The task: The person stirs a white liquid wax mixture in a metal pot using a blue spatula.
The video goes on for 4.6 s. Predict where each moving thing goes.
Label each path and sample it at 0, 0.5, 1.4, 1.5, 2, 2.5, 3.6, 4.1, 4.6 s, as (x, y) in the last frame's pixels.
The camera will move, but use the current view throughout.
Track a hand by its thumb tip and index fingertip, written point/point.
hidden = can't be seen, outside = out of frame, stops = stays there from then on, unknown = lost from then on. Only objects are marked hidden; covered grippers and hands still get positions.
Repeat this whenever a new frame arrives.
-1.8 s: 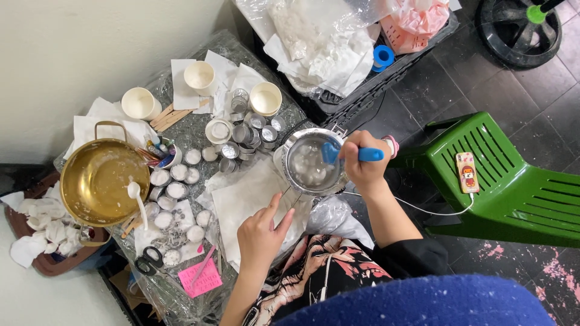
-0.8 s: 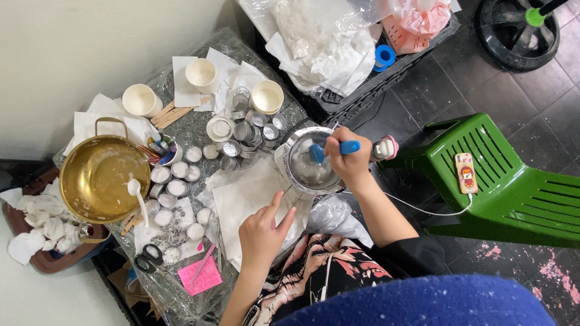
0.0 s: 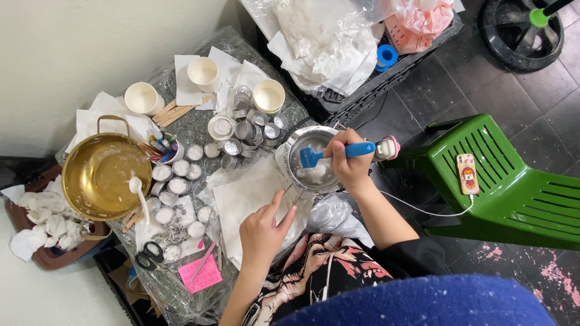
blue spatula: (337, 153) (342, 147) (329, 152) (331, 152) (352, 143) (343, 167) (341, 167) (352, 162) (342, 159)
right hand: (335, 142)/(334, 149) (337, 132)/(338, 141) (319, 140)/(326, 147) (322, 140)/(328, 148) (352, 130)/(348, 139) (338, 162)/(340, 171) (339, 163)/(340, 172) (352, 150)/(352, 166) (343, 159)/(339, 163)

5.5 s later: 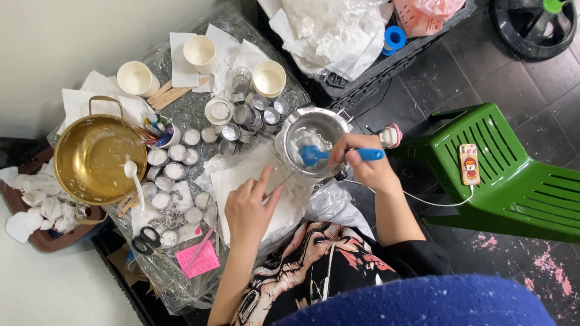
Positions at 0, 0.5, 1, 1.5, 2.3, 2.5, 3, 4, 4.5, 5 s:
blue spatula: (342, 155) (352, 150) (360, 142) (359, 135) (352, 132) (345, 127) (328, 120) (312, 140) (317, 117) (314, 140)
left hand: (281, 187)/(270, 165) (274, 182)/(266, 160) (276, 177)/(266, 156) (289, 183)/(278, 161) (291, 182)/(274, 166) (291, 184)/(274, 169) (289, 184)/(273, 168) (279, 169)/(264, 151) (282, 172)/(267, 154) (282, 175)/(272, 160)
right hand: (350, 153)/(341, 161) (363, 146)/(352, 156) (358, 133)/(357, 140) (353, 139)/(359, 133) (345, 134)/(354, 132) (341, 130)/(350, 126) (326, 124)/(327, 118) (327, 150)/(321, 149) (310, 119)/(316, 111) (308, 140)/(310, 139)

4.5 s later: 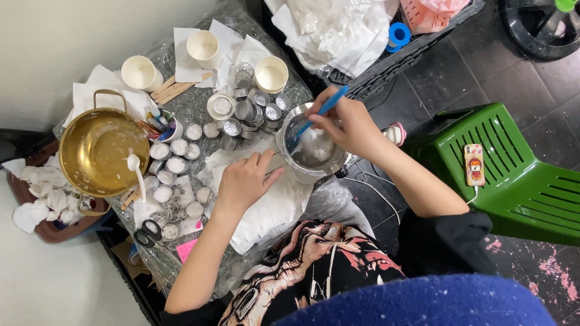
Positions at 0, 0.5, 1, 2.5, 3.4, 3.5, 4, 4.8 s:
blue spatula: (319, 115) (316, 138) (319, 146) (343, 131) (322, 124) (326, 130) (372, 145) (351, 149)
left hand: (283, 170)/(268, 152) (283, 174)/(273, 159) (285, 173)/(274, 160) (289, 176)/(278, 170) (286, 178)/(276, 163) (286, 178)/(275, 163) (292, 180)/(280, 167) (293, 182)/(282, 169)
right hand: (312, 118)/(318, 109) (309, 138)/(312, 137) (315, 144)/(312, 147) (331, 138)/(337, 136) (314, 129)/(313, 126) (317, 138)/(316, 132) (360, 146)/(366, 140) (335, 149)/(343, 147)

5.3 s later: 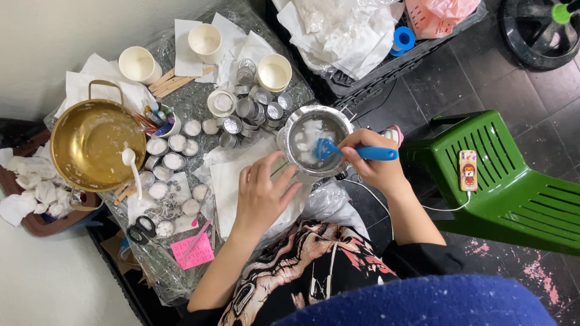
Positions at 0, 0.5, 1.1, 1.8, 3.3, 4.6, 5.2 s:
left hand: (298, 184)/(291, 166) (298, 176)/(299, 167) (296, 175)/(298, 167) (295, 176)/(278, 150) (299, 168)/(294, 165) (300, 171)/(295, 161) (300, 166)/(295, 162)

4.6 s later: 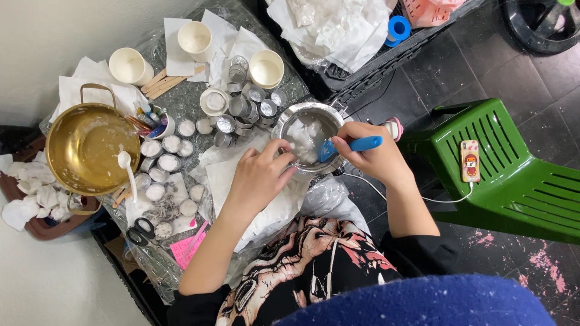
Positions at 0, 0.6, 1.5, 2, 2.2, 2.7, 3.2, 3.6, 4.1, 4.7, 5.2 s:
left hand: (296, 171)/(290, 162) (295, 166)/(291, 162) (298, 167)/(292, 163) (296, 160)/(290, 157) (299, 161)/(291, 159) (291, 161)/(289, 160) (285, 152)/(285, 151) (286, 147)/(284, 145) (283, 153)/(293, 143) (287, 163)/(272, 116) (290, 157)/(274, 125)
right hand: (333, 140)/(341, 143) (331, 141)/(340, 143) (329, 144)/(340, 145) (328, 144)/(339, 145) (328, 144)/(339, 145) (327, 148)/(338, 149) stops

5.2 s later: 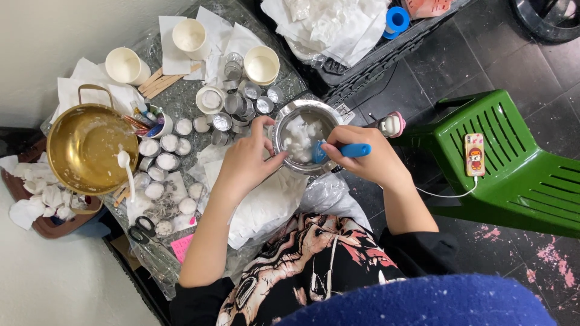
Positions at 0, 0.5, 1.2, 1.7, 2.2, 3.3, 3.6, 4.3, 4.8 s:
blue spatula: (342, 151) (339, 153) (339, 121) (336, 116) stops
left hand: (287, 155)/(270, 124) (279, 170)/(261, 149) (256, 140)/(259, 118) (261, 147)/(261, 124) (260, 149)/(261, 126) stops
right hand: (323, 148)/(333, 149) (320, 152)/(331, 151) (354, 108)/(376, 80) (303, 138)/(302, 133) (276, 142)/(282, 137) (279, 136)/(282, 131) (286, 140)/(287, 137) (302, 151)/(304, 144) (287, 156)/(286, 152)

